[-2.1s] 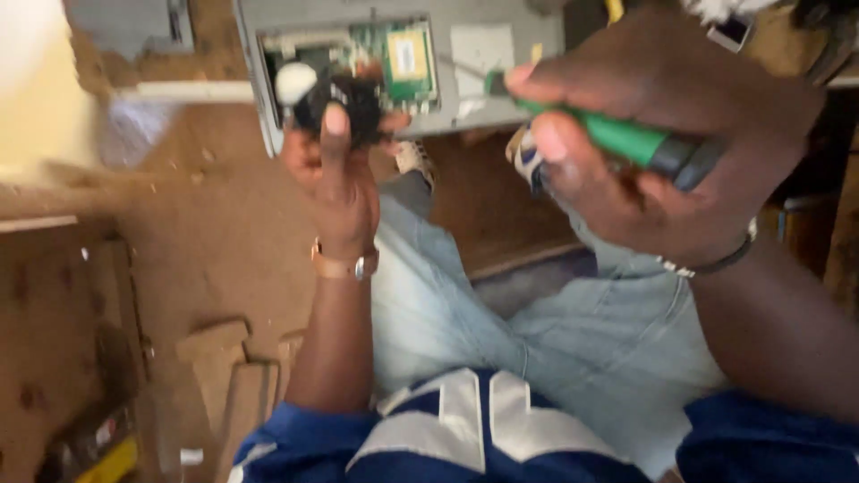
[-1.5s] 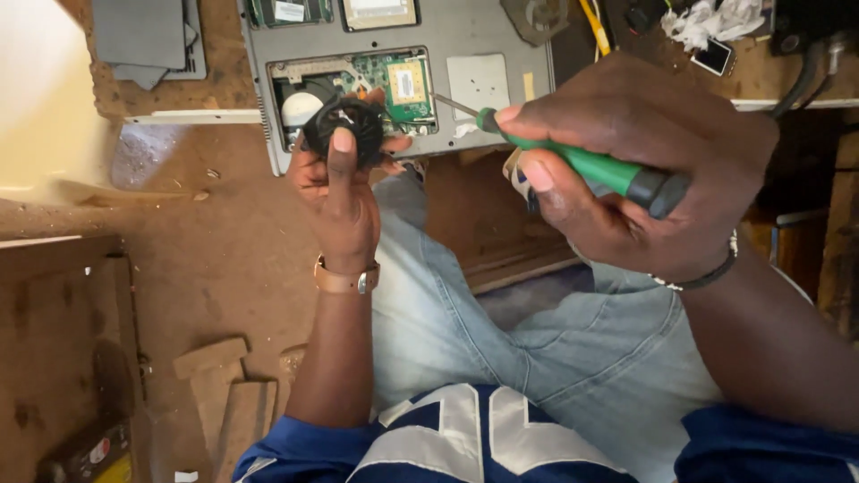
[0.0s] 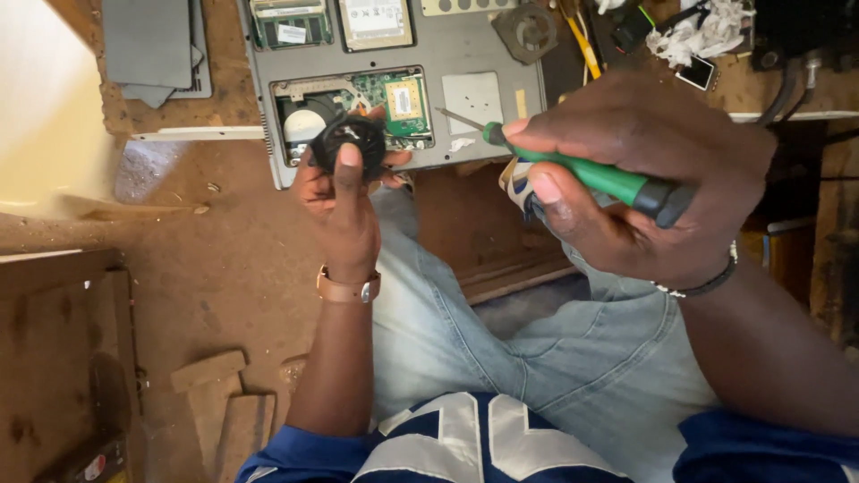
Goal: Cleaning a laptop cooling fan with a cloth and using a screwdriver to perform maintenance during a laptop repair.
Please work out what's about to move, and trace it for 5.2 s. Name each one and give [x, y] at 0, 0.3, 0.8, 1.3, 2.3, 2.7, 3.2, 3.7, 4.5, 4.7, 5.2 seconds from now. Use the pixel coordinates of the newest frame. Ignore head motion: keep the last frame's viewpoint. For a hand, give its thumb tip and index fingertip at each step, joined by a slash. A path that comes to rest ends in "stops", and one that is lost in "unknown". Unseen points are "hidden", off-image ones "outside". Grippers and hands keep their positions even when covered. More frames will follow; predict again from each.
green-handled screwdriver: [569, 164] [481, 170] [438, 187] [434, 197] [429, 199] [431, 201] [428, 201] [431, 196] [428, 207] stops
left hand: [351, 149]/[357, 120] [360, 149]/[363, 121] [366, 157]/[374, 141] [368, 158]/[377, 144] [358, 154]/[375, 135] [356, 155]/[378, 140] [360, 156]/[380, 137] [357, 156]/[378, 140] [359, 157]/[386, 163] [359, 157]/[386, 163] [357, 156]/[372, 148]
right hand: [540, 161]/[524, 135] [454, 180]/[443, 150] [421, 195]/[403, 166] [424, 205]/[405, 178] [422, 206]/[399, 184] [424, 209]/[404, 186] [419, 207]/[399, 184] [428, 202]/[403, 178] [423, 209]/[405, 193] [415, 213]/[396, 193] [417, 214]/[396, 191]

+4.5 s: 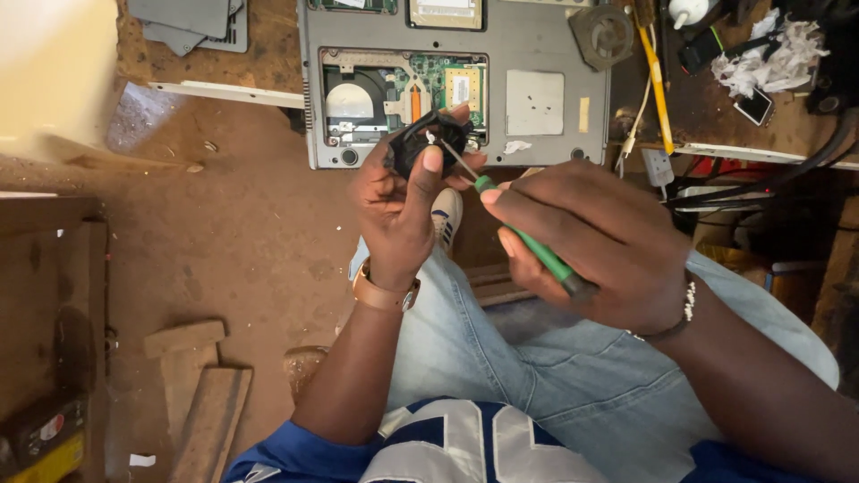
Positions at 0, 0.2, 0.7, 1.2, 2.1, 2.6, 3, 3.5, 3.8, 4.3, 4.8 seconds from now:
black laptop cooling fan: [427, 144] [430, 144] [425, 144] [431, 145] [443, 150] [437, 152] [442, 152] [446, 152] [456, 154] [469, 163] [487, 178]
green-handled screwdriver: [517, 225] [510, 227] [512, 222] [504, 223] [527, 231] [515, 229] [517, 227] [530, 228] [531, 227] [558, 221] [591, 220]
left hand: [436, 155]/[457, 163] [436, 155]/[456, 163] [432, 152]/[442, 144] [436, 159]/[448, 159] [454, 162]/[458, 130] [449, 160]/[453, 123] [452, 161]/[454, 128] [456, 165]/[455, 124] [449, 167]/[466, 126] [453, 170]/[479, 131] [460, 182]/[510, 152]
right hand: [510, 227]/[493, 207] [500, 229]/[484, 205] [504, 231]/[485, 203] [492, 229]/[480, 197] [521, 225]/[500, 208] [503, 233]/[487, 204] [507, 221]/[487, 200] [518, 223]/[503, 205] [517, 216]/[503, 202] [529, 215]/[524, 203] [551, 210]/[548, 202]

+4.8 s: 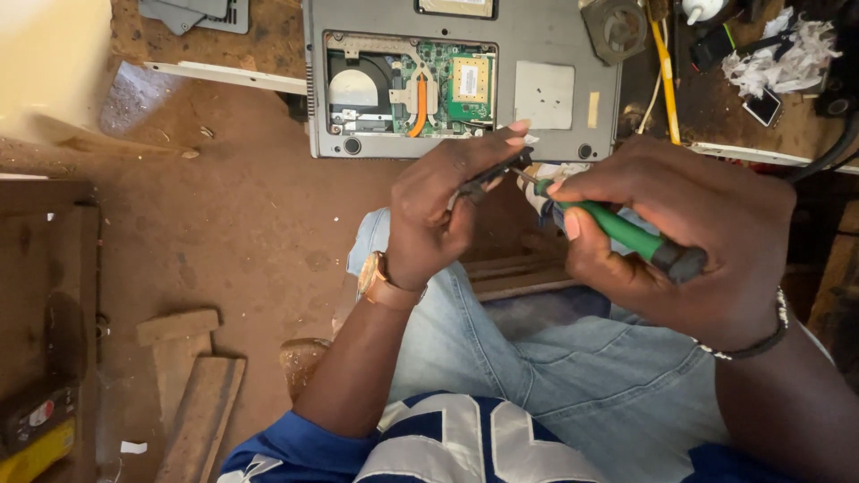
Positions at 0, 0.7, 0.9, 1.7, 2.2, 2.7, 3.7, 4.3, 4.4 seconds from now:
black laptop cooling fan: [493, 173] [468, 156] [466, 152] [466, 154] [471, 153] [454, 144] [464, 149] stops
green-handled screwdriver: [601, 219] [591, 230] [573, 230] [565, 231] [551, 234] [562, 231] [562, 233] [551, 226] [561, 232]
left hand: [465, 177]/[518, 146] [473, 164]/[488, 123] [472, 163]/[473, 128] [478, 168]/[477, 125] [473, 164]/[479, 128] [462, 159]/[464, 115] [468, 161]/[476, 118] [471, 163]/[471, 113] [468, 161]/[469, 116]
right hand: [561, 208]/[557, 199] [556, 220]/[546, 201] [552, 217]/[529, 207] [545, 219]/[526, 205] [527, 218]/[520, 206] [541, 215]/[526, 201] [545, 218]/[530, 202] [537, 212]/[521, 197] [543, 216]/[526, 202]

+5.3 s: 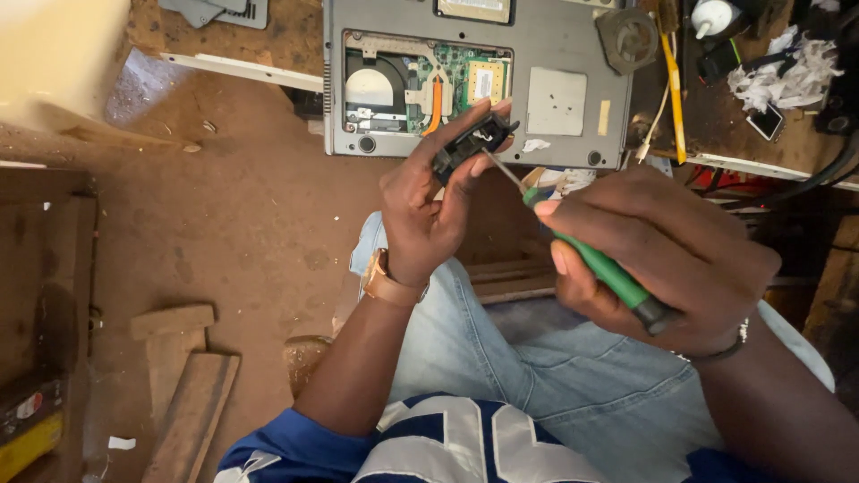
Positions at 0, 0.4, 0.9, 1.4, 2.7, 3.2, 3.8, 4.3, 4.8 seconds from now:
black laptop cooling fan: [471, 146] [479, 148] [477, 147] [476, 147] [479, 147] [486, 148] [490, 152] stops
green-handled screwdriver: [577, 246] [575, 228] [582, 234] [578, 231] [574, 230] [573, 231] [576, 232] [582, 234] [591, 237]
left hand: [479, 159]/[481, 106] [481, 159]/[494, 119] [482, 157]/[489, 115] [484, 160]/[491, 119] [486, 158]/[493, 115] [478, 161]/[497, 116] [483, 160]/[501, 119] [480, 161]/[508, 129] [470, 170]/[513, 131]
right hand: [561, 237]/[547, 211] [561, 209]/[546, 199] [563, 228]/[547, 206] [561, 220]/[544, 204] [558, 223]/[545, 203] [557, 216]/[543, 200] [560, 215]/[544, 200] [565, 217]/[549, 203] [564, 225]/[559, 206]

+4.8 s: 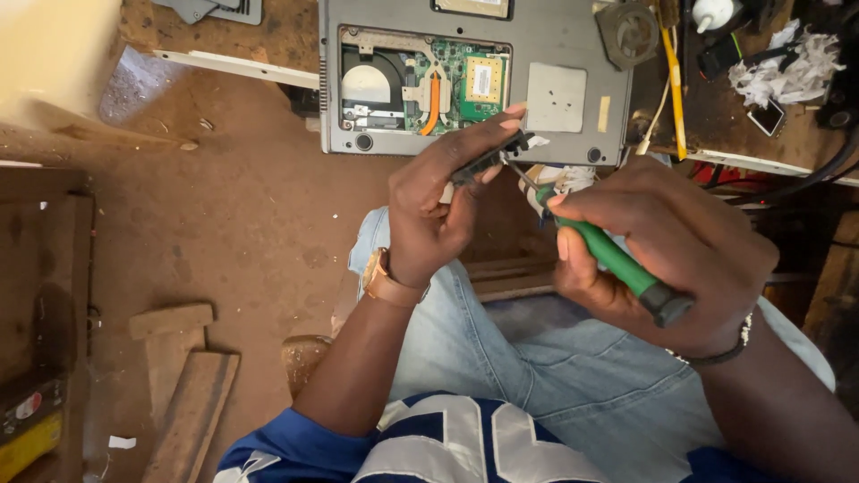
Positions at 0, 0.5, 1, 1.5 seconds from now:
left hand: [468, 169]/[511, 130] [490, 165]/[507, 123] [489, 163]/[504, 118] [497, 167]/[507, 124]

